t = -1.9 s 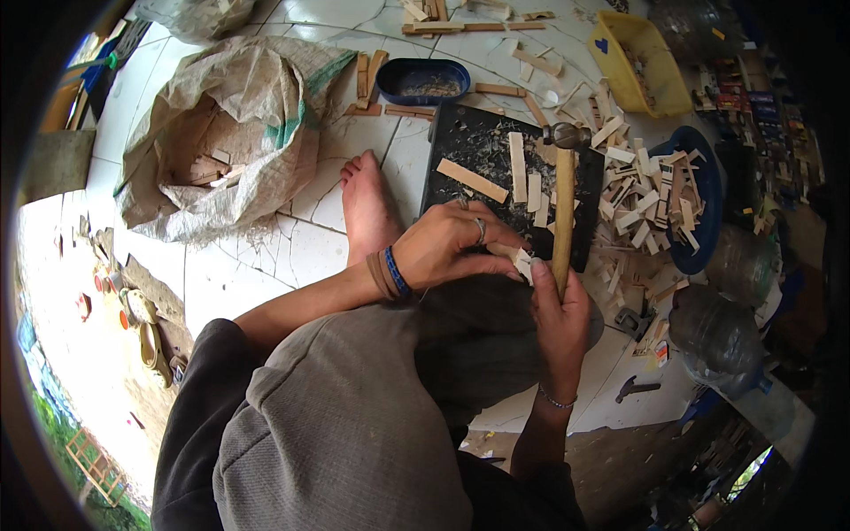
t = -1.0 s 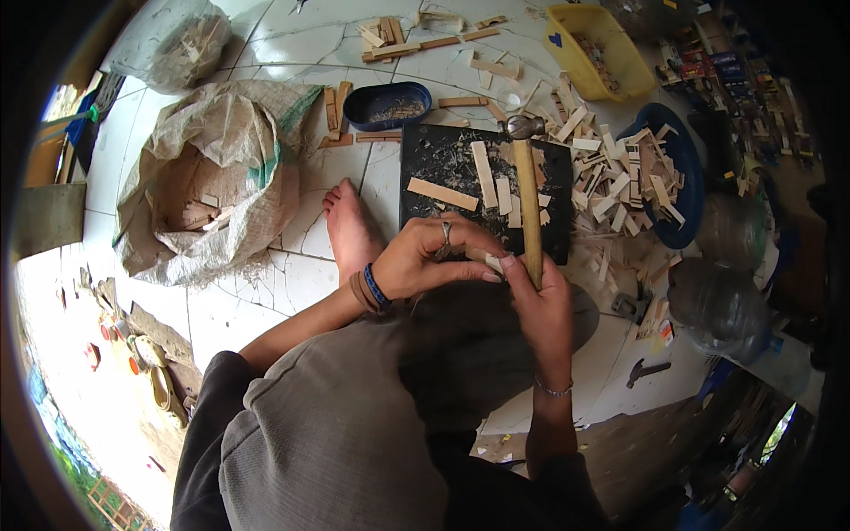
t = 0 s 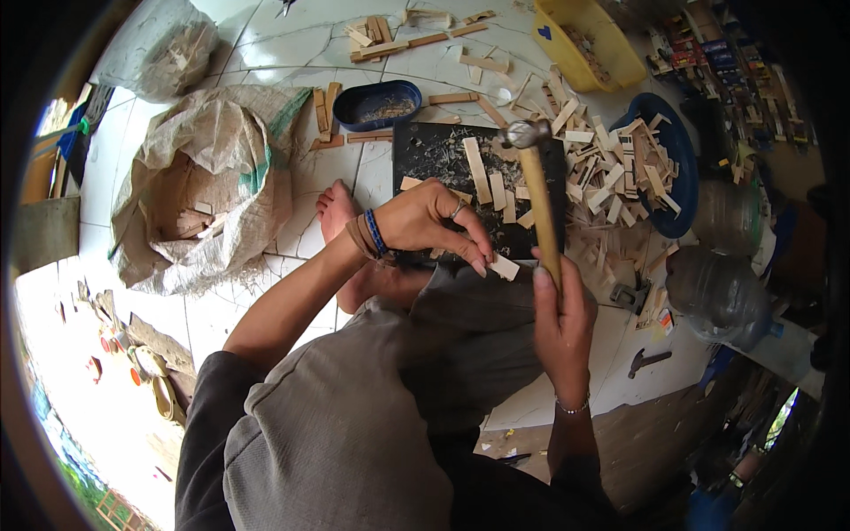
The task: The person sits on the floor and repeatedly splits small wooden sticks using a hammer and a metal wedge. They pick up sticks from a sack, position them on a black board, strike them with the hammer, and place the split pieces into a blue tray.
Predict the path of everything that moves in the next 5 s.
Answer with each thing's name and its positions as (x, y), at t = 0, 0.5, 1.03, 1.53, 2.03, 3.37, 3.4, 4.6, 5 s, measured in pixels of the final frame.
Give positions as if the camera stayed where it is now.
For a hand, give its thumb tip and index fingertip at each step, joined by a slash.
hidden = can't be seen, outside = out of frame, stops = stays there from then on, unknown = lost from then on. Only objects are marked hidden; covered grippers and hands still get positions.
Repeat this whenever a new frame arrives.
wooden-handled hammer: (539, 203) (551, 297) (539, 298) (576, 297) (554, 286) (584, 312) (593, 320) (591, 316) (541, 291)
joined wooden slat piece: (503, 267) (506, 266) (501, 269) (504, 265) (504, 245) (511, 232) stops
left hand: (479, 264)/(485, 256) (483, 266)/(494, 255) (484, 264)/(492, 253) (484, 270)/(497, 257) (486, 264)/(494, 238) (494, 252)/(490, 220) stops
right hand: (539, 278)/(544, 258) (558, 346)/(570, 316) (556, 351)/(563, 317) (561, 350)/(578, 318) (555, 342)/(573, 305) (557, 353)/(574, 322) (559, 354)/(577, 325) (563, 352)/(584, 322) (555, 347)/(574, 316)

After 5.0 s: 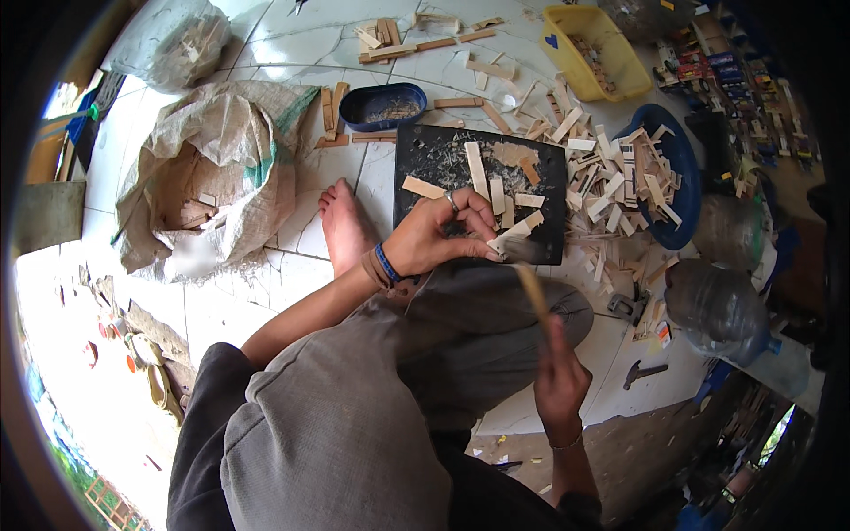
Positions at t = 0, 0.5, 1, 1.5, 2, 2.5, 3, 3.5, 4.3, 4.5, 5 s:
wooden-handled hammer: (537, 296) (551, 214) (552, 198) (550, 213) stops
joined wooden slat piece: (509, 238) (488, 222) (532, 202) (589, 254) (570, 316) (532, 281) (413, 192) (298, 120) (285, 153) (283, 158) (279, 168)
left hand: (490, 254)/(488, 224) (471, 228)/(471, 219) (501, 219)/(512, 187) (545, 272)/(637, 225) (520, 314)/(621, 279) (476, 285)/(587, 251) (521, 427)/(550, 399) (544, 398)/(569, 377) (530, 401)/(557, 369) (512, 365)/(523, 340) (547, 378)/(543, 353)
right hand: (549, 353)/(569, 322) (552, 261)/(568, 241) (554, 241)/(569, 222) (557, 292)/(613, 244) (535, 357)/(606, 318) (499, 321)/(558, 254) (265, 135)/(272, 101) (465, 302)/(483, 253) (293, 201)/(305, 145) (277, 191)/(284, 136) (274, 209)/(269, 154)

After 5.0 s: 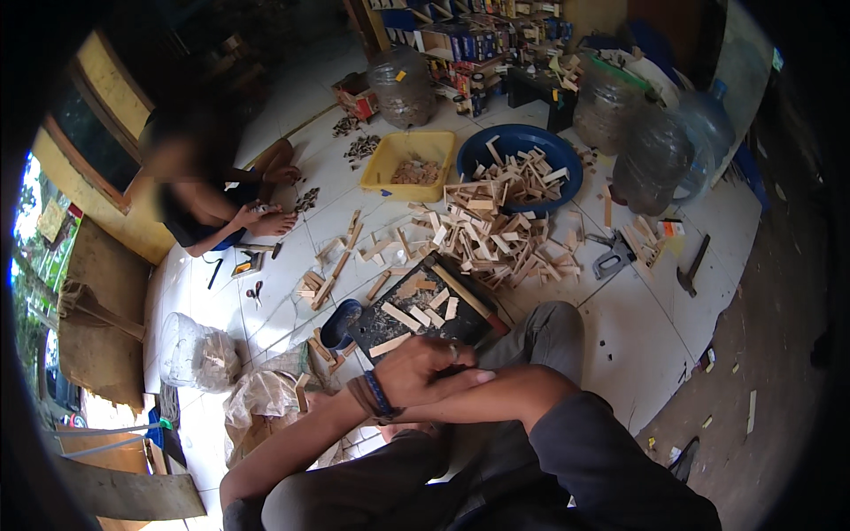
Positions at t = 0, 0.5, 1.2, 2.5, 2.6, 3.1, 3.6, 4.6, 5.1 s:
joined wooden slat piece: (301, 390) (316, 372) (302, 391) hidden hidden hidden hidden hidden hidden
short pale wooden slat: (420, 316) (420, 316) (420, 316) (420, 316) (420, 316) hidden hidden (428, 335) (433, 345)
short pale wooden slat: (438, 299) (438, 299) (438, 299) (438, 299) (438, 299) (438, 299) (438, 299) (438, 330) (438, 343)
left hand: (486, 379)/(477, 369) (536, 362)/(514, 354) (553, 340)/(541, 329) (412, 363)/(409, 353) (404, 353)/(401, 339) (420, 330)/(427, 320) (425, 327)/(432, 314) (410, 331)/(425, 319) (424, 342)/(441, 328)
right hand: (313, 411)/(292, 387) (334, 414)/(307, 392) (343, 427)/(316, 411) (486, 266)/(476, 252) (480, 272)/(471, 258) (443, 328)/(454, 312) (451, 319)/(456, 312) (450, 323)/(445, 317) (441, 326)/(428, 319)

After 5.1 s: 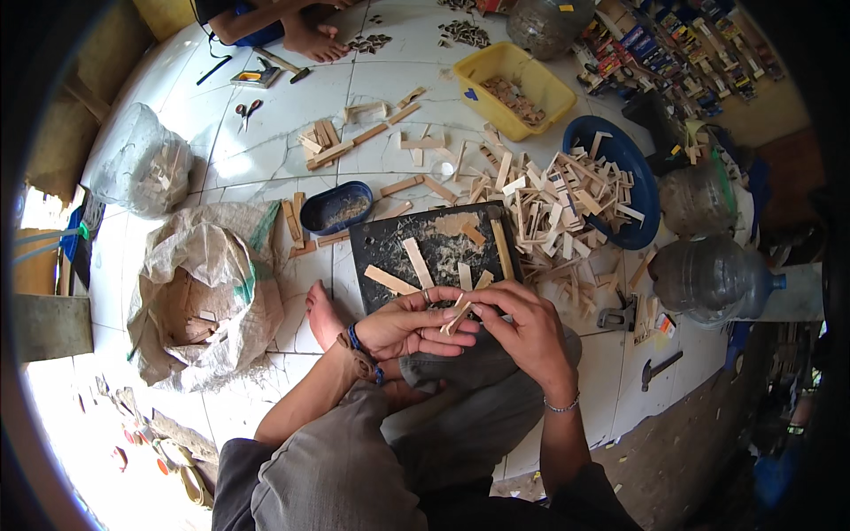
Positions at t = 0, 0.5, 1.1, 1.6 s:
right hand: (483, 308)/(473, 290) (455, 338)/(467, 289) stops

